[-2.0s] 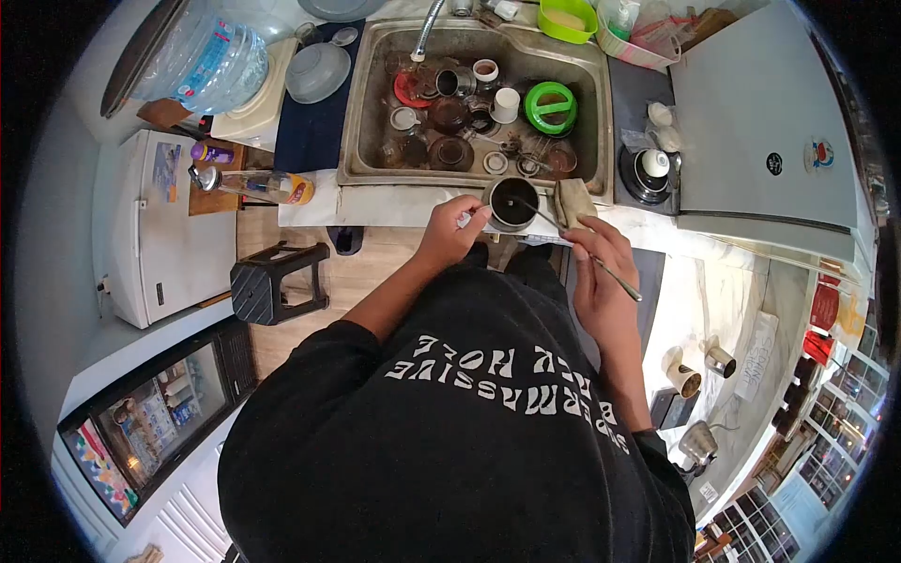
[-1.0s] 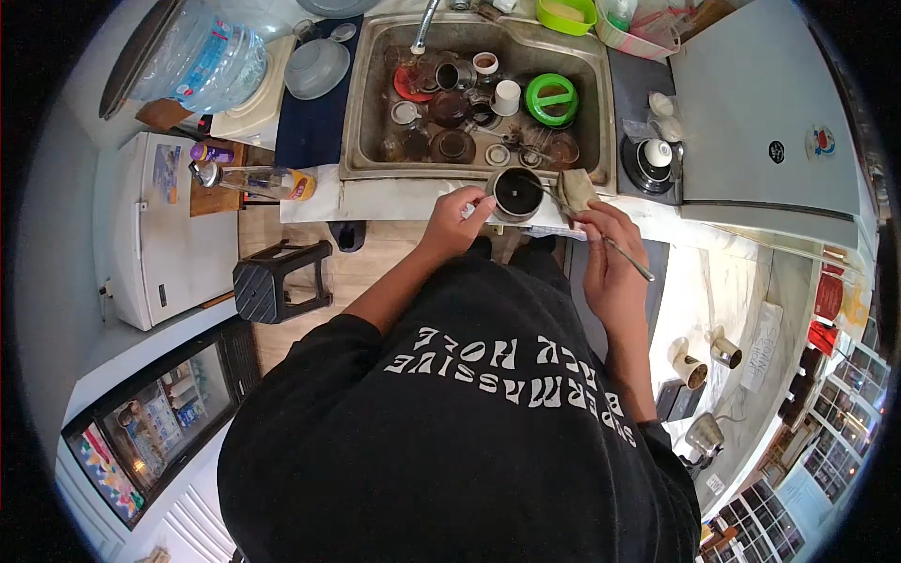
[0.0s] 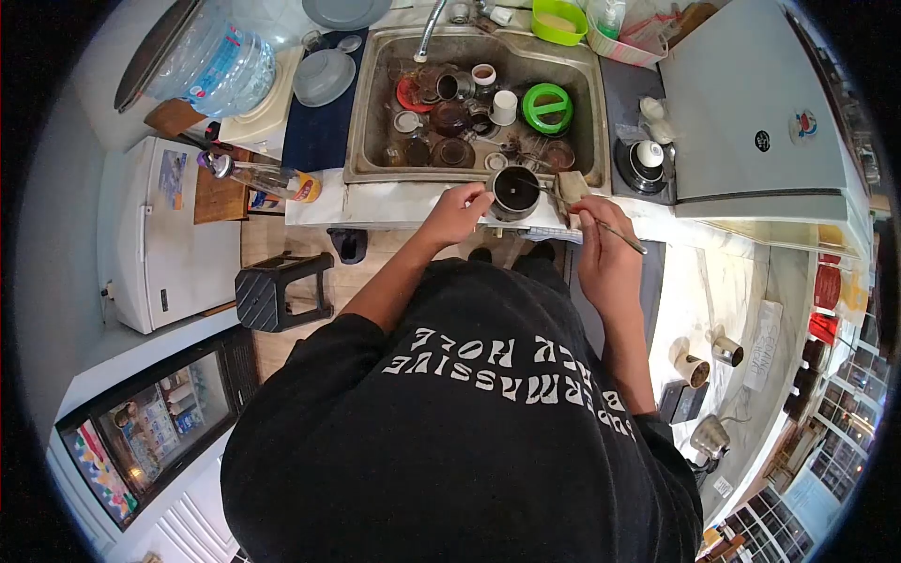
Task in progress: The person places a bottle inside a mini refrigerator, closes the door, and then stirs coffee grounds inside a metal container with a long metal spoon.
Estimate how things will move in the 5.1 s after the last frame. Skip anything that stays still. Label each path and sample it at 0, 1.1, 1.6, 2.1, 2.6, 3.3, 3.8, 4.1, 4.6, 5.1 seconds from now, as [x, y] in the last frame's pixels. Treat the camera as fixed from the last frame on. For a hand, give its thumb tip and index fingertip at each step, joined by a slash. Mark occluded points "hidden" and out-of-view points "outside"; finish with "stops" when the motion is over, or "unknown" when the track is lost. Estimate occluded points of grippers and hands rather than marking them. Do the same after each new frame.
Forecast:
long metal bar spoon: [581, 213] [583, 213] [592, 216] [594, 215] [590, 213] [594, 220] [589, 224] [590, 228] [587, 223] [606, 250]
left hand: [491, 196]/[484, 210] [490, 198]/[485, 208] [491, 198]/[486, 207] [491, 198]/[484, 203] [491, 198]/[485, 197] [490, 198]/[487, 196] [488, 201]/[481, 191] [492, 225]/[479, 185] [512, 229]/[498, 179] [519, 235]/[514, 190]
right hand: [584, 215]/[581, 210] [583, 217]/[579, 210] [596, 221]/[588, 216] [599, 218]/[591, 215] [594, 215]/[587, 212] [597, 222]/[592, 216] [589, 226]/[587, 219] [589, 227]/[588, 220] [587, 224]/[584, 217] [610, 255]/[604, 244]

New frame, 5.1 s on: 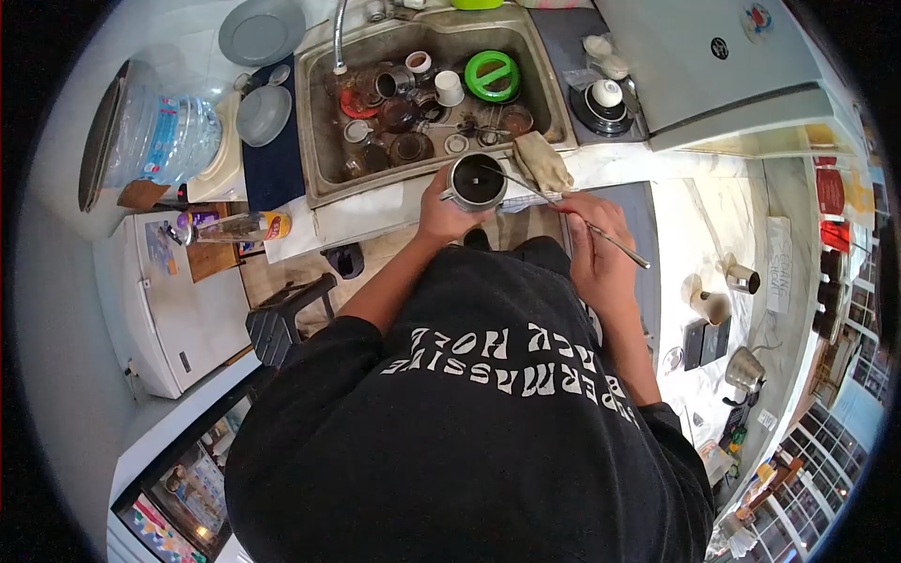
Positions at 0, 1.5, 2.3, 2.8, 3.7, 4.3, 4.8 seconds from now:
stainless steel cup with handle: [476, 183] [678, 302] [715, 355] [706, 290] [633, 158] [635, 155] [641, 152]
long metal bar spoon: [566, 211] [741, 389] [753, 429] [767, 371] [726, 194] [718, 187] [718, 179]
left hand: [489, 213]/[473, 170] [665, 331]/[682, 290] [700, 378]/[719, 350] [693, 316]/[709, 278] [633, 187]/[635, 143] [623, 184]/[609, 128] [622, 154]/[617, 153]
right hand: [572, 215]/[563, 205] [744, 396]/[739, 388] [755, 436]/[752, 427] [768, 377]/[765, 370] [730, 201]/[726, 195] [723, 193]/[717, 186] [722, 183]/[716, 177]

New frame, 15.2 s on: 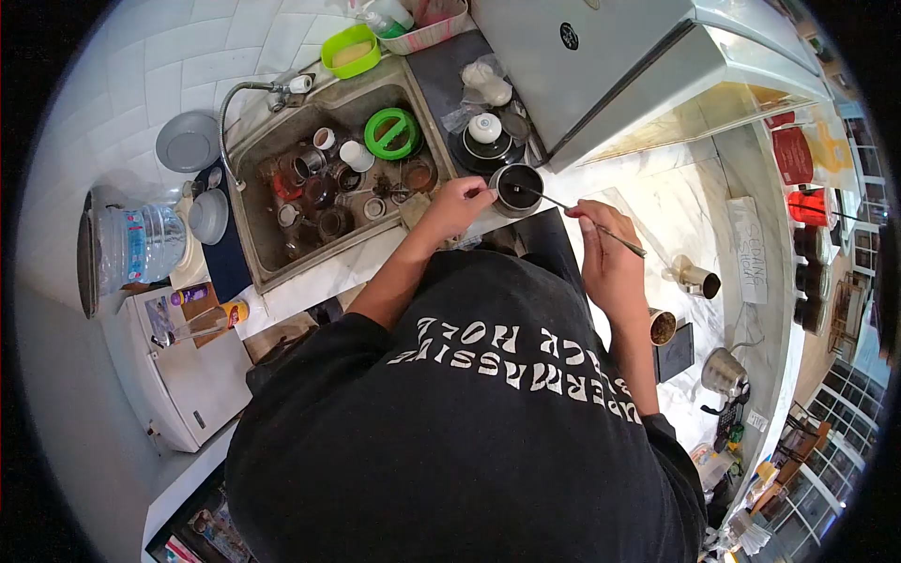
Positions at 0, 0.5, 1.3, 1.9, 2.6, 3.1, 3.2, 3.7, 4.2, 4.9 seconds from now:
long metal bar spoon: [580, 215] [582, 206] [577, 205] [579, 218] [581, 208] [580, 211] [578, 205] [586, 198] stops
right hand: [586, 218]/[578, 212] [588, 210]/[582, 208] [584, 211]/[575, 206] [586, 224]/[580, 218] [589, 213]/[582, 211] [589, 213]/[581, 211] [583, 208]/[576, 208] [594, 204]/[586, 204] [600, 203]/[592, 203] [599, 198]/[590, 199]

